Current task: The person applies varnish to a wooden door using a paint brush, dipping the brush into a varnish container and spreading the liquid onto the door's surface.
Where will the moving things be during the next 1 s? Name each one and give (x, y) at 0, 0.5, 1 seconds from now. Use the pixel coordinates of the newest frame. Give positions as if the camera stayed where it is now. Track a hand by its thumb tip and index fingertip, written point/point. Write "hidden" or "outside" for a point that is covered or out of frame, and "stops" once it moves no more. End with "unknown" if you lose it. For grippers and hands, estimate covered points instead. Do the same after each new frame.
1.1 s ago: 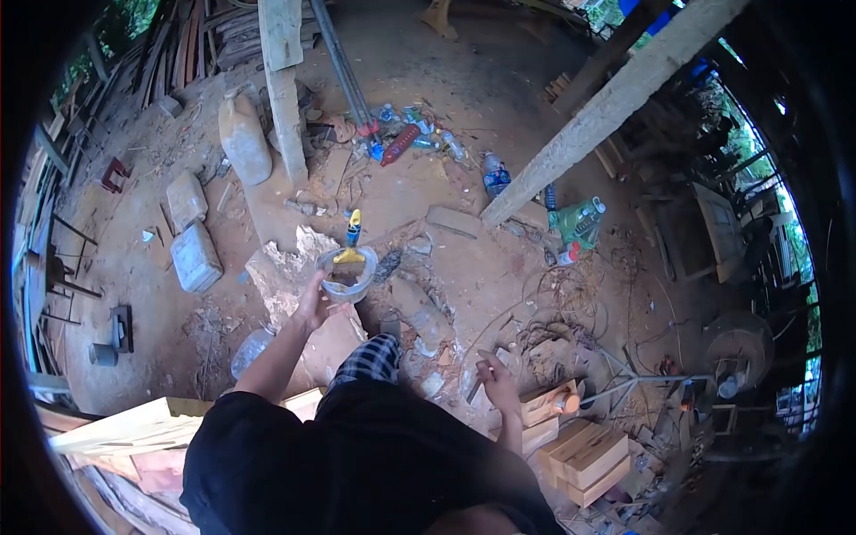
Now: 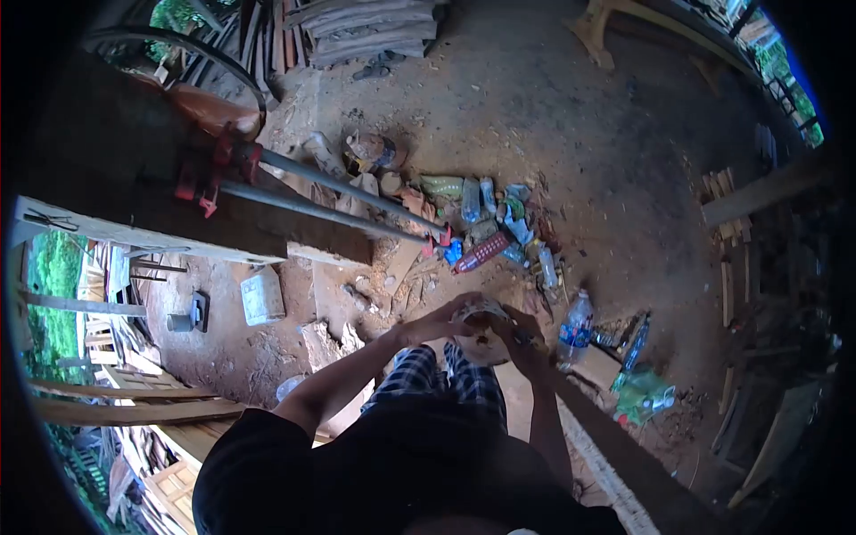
clear plastic varnish container: (480, 332) (574, 230) (643, 153)
paint brush with yellow and blue handle: (506, 328) (598, 228) (665, 154)
left hand: (470, 332)/(480, 295) (570, 220)/(571, 197) (650, 141)/(638, 137)
right hand: (499, 327)/(507, 309) (581, 221)/(585, 199) (648, 140)/(648, 130)

